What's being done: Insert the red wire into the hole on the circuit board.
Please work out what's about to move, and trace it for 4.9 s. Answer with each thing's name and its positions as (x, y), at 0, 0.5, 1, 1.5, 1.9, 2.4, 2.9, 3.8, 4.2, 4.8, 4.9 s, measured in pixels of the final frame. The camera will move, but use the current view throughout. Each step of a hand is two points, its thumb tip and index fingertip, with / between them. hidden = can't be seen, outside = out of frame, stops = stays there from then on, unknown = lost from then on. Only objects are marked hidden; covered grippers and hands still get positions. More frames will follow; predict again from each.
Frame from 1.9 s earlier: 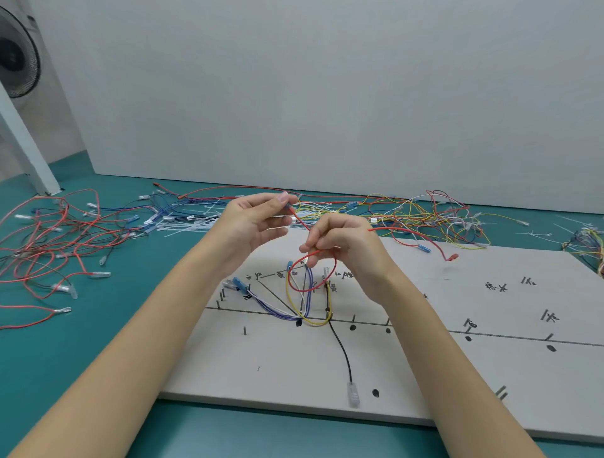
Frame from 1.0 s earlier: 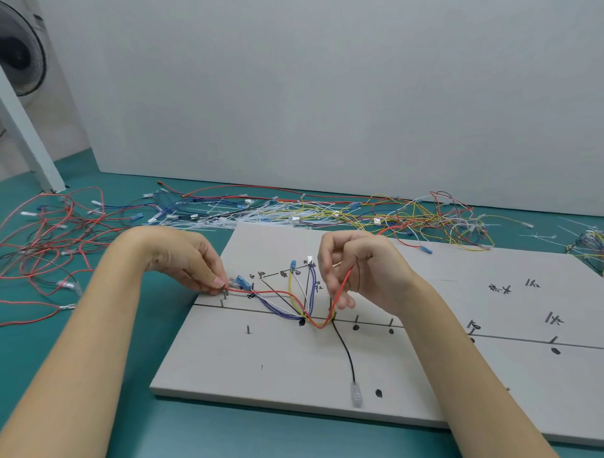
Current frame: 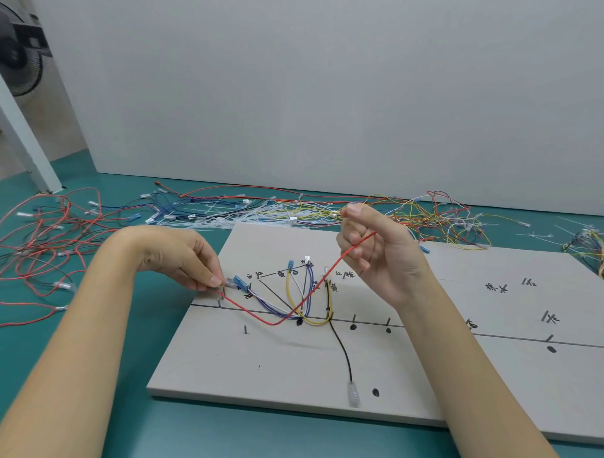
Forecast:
red wire with blue and red terminals: (340, 259) (337, 246) (357, 261) (357, 269) (357, 272) (353, 293) (353, 288) (382, 293) (388, 341) (388, 337) (387, 335)
left hand: (216, 285)/(219, 286) (218, 286)/(216, 287) (214, 286)/(221, 288) (214, 292)/(220, 291) (217, 290)/(220, 281) (311, 303)/(316, 298) (317, 321)/(325, 315) (331, 328)/(328, 321) (337, 325)/(331, 311) (337, 319)/(331, 313) (335, 319)/(331, 313)
right hand: (343, 210)/(347, 217) (370, 190)/(351, 200) (387, 205)/(387, 221) (374, 215)/(373, 230) (372, 210)/(362, 232) (360, 214)/(348, 247) (376, 208)/(356, 234) (437, 214)/(420, 206) (416, 279)/(401, 268) (376, 282)/(381, 288) (379, 283)/(382, 289)

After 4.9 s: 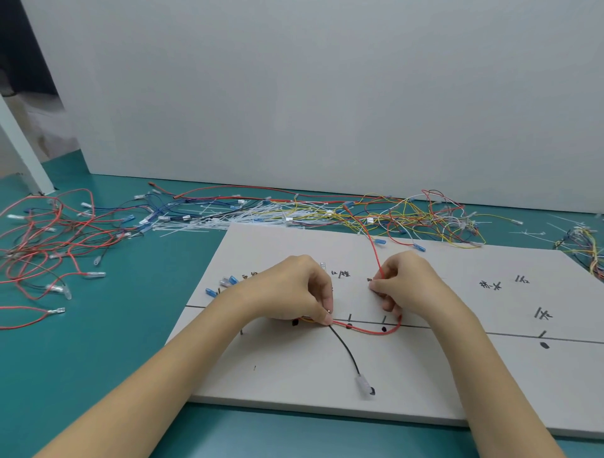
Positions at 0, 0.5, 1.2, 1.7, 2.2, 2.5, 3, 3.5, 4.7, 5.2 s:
red wire with blue and red terminals: (383, 333) (383, 327) (339, 319) (327, 310) (331, 304) (335, 303) (334, 302) (343, 281) (351, 267) (348, 272)
white wiring board with pegs: (423, 322) (422, 322) (376, 313) (361, 305) stops
left hand: (331, 318)/(327, 313) (328, 315)/(326, 313) (283, 309)/(284, 306) (269, 275)/(267, 275) (157, 273)/(169, 270) (155, 280)/(163, 278) (158, 271)/(168, 273) (163, 272)/(170, 270) (150, 276)/(160, 272) (159, 275)/(167, 270)
right hand: (375, 282)/(378, 287) (373, 277)/(380, 283) (336, 268)/(339, 274) (327, 261)/(328, 266) (355, 243)/(343, 257) (361, 243)/(349, 252) (353, 237)/(340, 217) (375, 223)/(360, 216) (404, 208)/(387, 208) (388, 212)/(388, 222)

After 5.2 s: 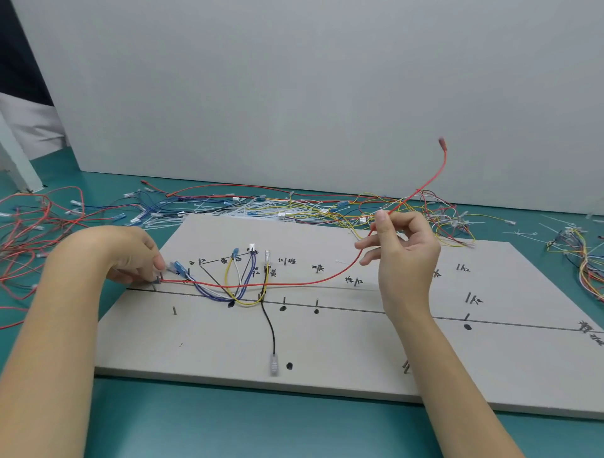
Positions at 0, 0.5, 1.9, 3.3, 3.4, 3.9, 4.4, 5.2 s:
red wire with blue and red terminals: (342, 272) (338, 267) (361, 294) (368, 315) (378, 314) (370, 312) stops
left hand: (150, 275)/(158, 270) (146, 276)/(155, 272) (262, 307)/(263, 302) (364, 306)/(369, 304) (370, 306)/(376, 305) (389, 301)/(387, 301) (391, 306)/(396, 298) (392, 299)/(391, 300)
right hand: (382, 211)/(382, 222) (369, 211)/(371, 228) (402, 253)/(416, 262) (441, 280)/(428, 261) (444, 280)/(432, 255) (445, 292)/(421, 272) (443, 269)/(439, 262) (447, 270)/(435, 279)

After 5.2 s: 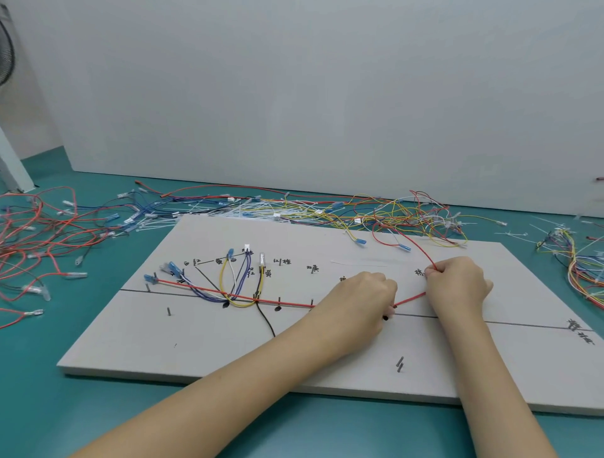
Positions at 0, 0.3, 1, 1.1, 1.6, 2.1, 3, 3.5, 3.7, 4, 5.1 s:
red wire with blue and red terminals: (366, 309) (359, 306) (336, 299) (336, 297) (337, 304) (336, 310) (335, 308) (334, 308) (335, 308) (335, 307) (333, 312)
white wiring board with pegs: (348, 304) (341, 303) (320, 295) stops
left hand: (386, 298)/(385, 300) (377, 294)/(377, 296) (360, 296)/(358, 292) (359, 297)/(358, 289) (370, 299)/(369, 299) (375, 302)/(403, 302) (375, 299)/(406, 297) (372, 301)/(404, 298) (373, 302)/(405, 298) (374, 301)/(405, 297) (297, 270)/(260, 284)
right hand: (440, 270)/(429, 279) (433, 268)/(422, 277) (411, 243)/(408, 243) (414, 244)/(412, 241) (442, 245)/(437, 238) (438, 268)/(426, 258) (414, 259)/(414, 259) (428, 261)/(424, 262) (427, 260)/(422, 258) (430, 262)/(422, 259) (338, 276)/(361, 286)

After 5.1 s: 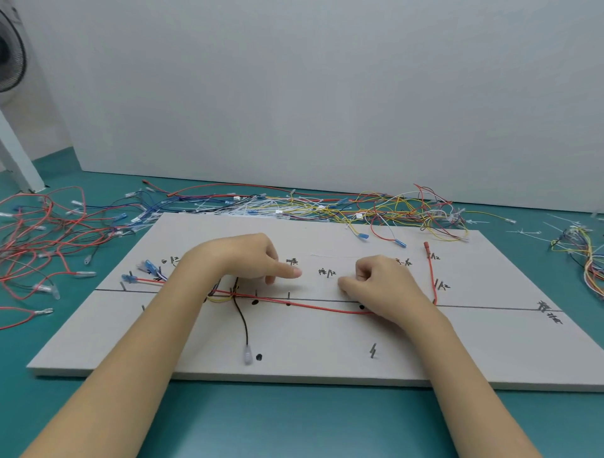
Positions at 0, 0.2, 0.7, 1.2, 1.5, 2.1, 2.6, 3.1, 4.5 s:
red wire with blue and red terminals: (340, 312) (340, 312) (340, 312) (340, 312) (340, 312) (340, 312) (390, 326) (389, 325) (385, 333)
white wiring board with pegs: (326, 297) (326, 297) (326, 298) (361, 304) (379, 309) stops
left hand: (303, 270)/(266, 284) (304, 292)/(273, 305) (282, 276)/(281, 286) (312, 292)/(318, 299) (326, 304)/(336, 306) (273, 240)/(259, 256) (188, 288)/(186, 279) (174, 287)/(181, 284) (175, 279)/(169, 284)
right hand: (345, 276)/(368, 286) (361, 284)/(377, 290) (360, 288)/(370, 302) (392, 295)/(408, 314) (411, 300)/(427, 317) (393, 269)/(399, 283) (377, 272)/(377, 280) stops

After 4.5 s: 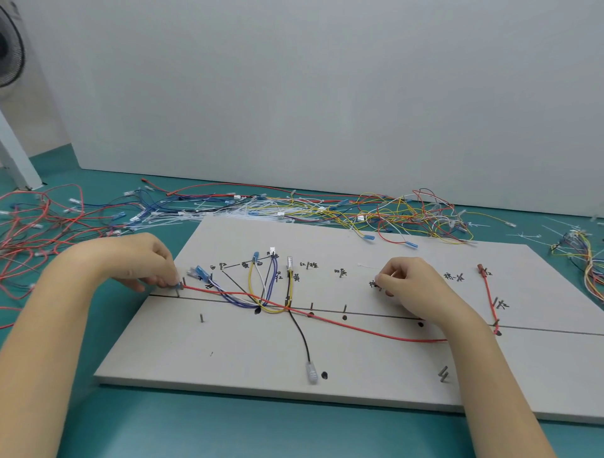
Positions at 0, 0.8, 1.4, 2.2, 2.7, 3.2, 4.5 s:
white wiring board with pegs: (382, 312) (382, 312) (382, 312) (383, 312) (400, 313) stops
left hand: (174, 280)/(168, 284) (235, 254)/(237, 260) (237, 250)/(212, 235) (229, 241)/(202, 228) (240, 242)/(218, 228) (227, 247)/(215, 236) (151, 248)/(123, 239)
right hand: (376, 276)/(376, 285) (374, 279)/(374, 278) (377, 280)/(372, 279) (379, 281)/(376, 273) (395, 282)/(393, 274) (394, 280)/(387, 279) (388, 281)/(384, 285)

